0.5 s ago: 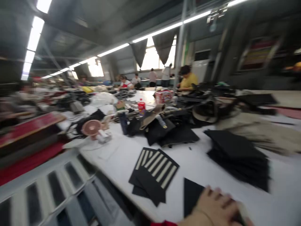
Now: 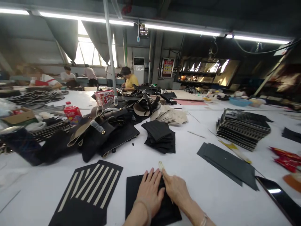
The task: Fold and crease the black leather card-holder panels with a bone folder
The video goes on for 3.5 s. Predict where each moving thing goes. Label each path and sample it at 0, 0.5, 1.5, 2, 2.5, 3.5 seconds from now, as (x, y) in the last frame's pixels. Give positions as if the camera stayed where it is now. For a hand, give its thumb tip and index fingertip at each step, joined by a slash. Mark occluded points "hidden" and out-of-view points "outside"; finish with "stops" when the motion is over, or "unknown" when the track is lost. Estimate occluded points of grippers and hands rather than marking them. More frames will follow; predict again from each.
white bone folder: (162, 169) (166, 179) (170, 193) (162, 164) (166, 184) (181, 192)
black ribbed leather panel: (151, 198) (147, 196) (152, 196) (152, 191) (150, 190) (157, 200)
left hand: (166, 189)/(163, 173) (166, 189)/(164, 173) (163, 187)/(161, 174) (162, 189)/(162, 172) (162, 187)/(162, 172) (161, 185)/(156, 172)
right hand: (168, 180)/(163, 172) (176, 198)/(168, 186) (179, 204)/(175, 186) (166, 180)/(164, 163) (168, 194)/(168, 180) (188, 200)/(183, 184)

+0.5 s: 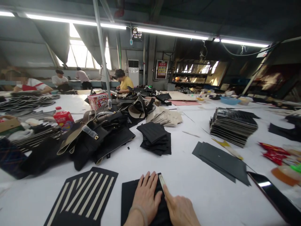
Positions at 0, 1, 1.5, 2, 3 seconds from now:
white bone folder: (163, 182) (167, 196) (158, 167) (163, 188) (177, 194)
black ribbed leather panel: (143, 202) (148, 201) (148, 196) (146, 195) (153, 205)
left hand: (162, 193)/(160, 176) (159, 190)/(157, 177) (158, 193)/(158, 175) (159, 191)/(158, 175) (157, 189)/(152, 175)
right hand: (172, 201)/(165, 189) (176, 207)/(171, 189) (162, 183)/(160, 166) (165, 198)/(164, 183) (184, 202)/(179, 186)

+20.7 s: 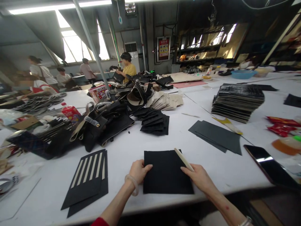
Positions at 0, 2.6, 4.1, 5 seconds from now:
white bone folder: (184, 159) (184, 173) (164, 195) (162, 181)
left hand: (150, 165)/(147, 170) (150, 176)/(151, 169) (161, 187)/(164, 179) (165, 181)/(168, 174)
right hand: (182, 167)/(185, 174) (195, 181)/(188, 177) (176, 188)/(170, 179) (174, 179)/(168, 170)

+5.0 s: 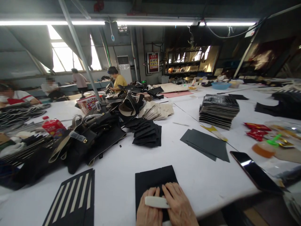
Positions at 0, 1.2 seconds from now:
white bone folder: (157, 202) (155, 185)
left hand: (160, 202)/(163, 193) (161, 193)/(164, 179)
right hand: (169, 199)/(163, 188) (167, 186)/(161, 178)

